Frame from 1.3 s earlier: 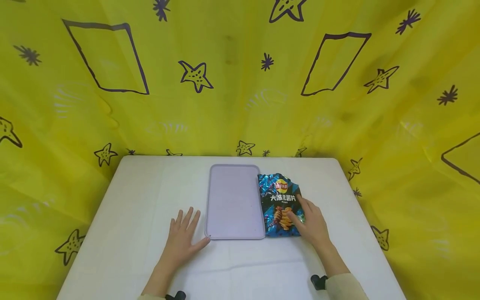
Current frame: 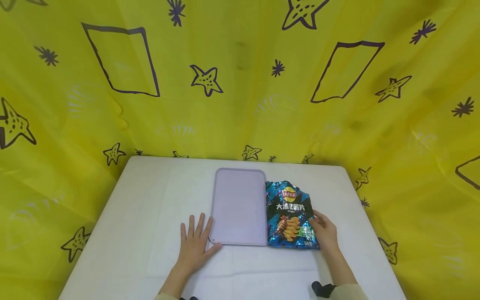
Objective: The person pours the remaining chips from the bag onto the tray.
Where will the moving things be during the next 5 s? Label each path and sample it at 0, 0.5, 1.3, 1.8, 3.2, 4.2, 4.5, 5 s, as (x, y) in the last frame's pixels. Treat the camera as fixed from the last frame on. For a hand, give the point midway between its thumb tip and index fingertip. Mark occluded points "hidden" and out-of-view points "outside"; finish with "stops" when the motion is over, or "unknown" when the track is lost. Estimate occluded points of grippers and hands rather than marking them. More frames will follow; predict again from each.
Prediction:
blue Lay's chip bag: (290, 214) (288, 211) (273, 202) (269, 195) (258, 191) (251, 190) (255, 192) (255, 190)
right hand: (316, 215) (315, 206) (300, 194) (292, 186) (256, 176) (246, 175) stops

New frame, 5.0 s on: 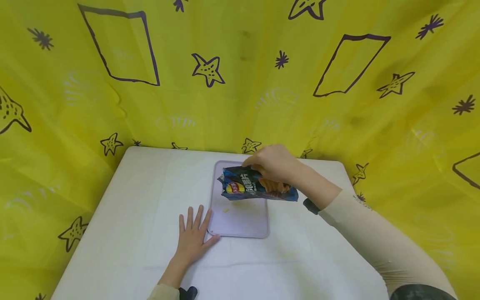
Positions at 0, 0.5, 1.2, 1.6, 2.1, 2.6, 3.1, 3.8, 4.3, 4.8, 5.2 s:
blue Lay's chip bag: (257, 184) (259, 184) (263, 186) (264, 187) (268, 185) (270, 186) (268, 184) (272, 185) (274, 185) stops
right hand: (250, 168) (253, 168) (256, 170) (257, 170) (260, 170) (261, 170) (263, 168) (265, 167) stops

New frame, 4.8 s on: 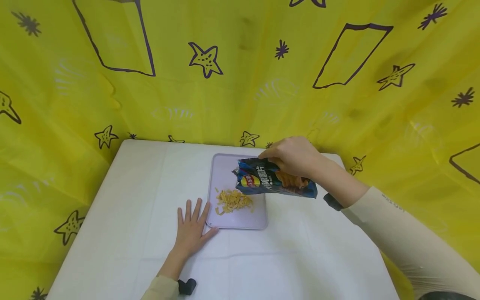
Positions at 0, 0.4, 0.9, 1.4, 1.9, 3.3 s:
blue Lay's chip bag: (274, 178) (276, 179) (277, 181) (277, 182) (269, 178) (293, 195)
right hand: (268, 160) (266, 160) (266, 162) (266, 163) (262, 161) (320, 184)

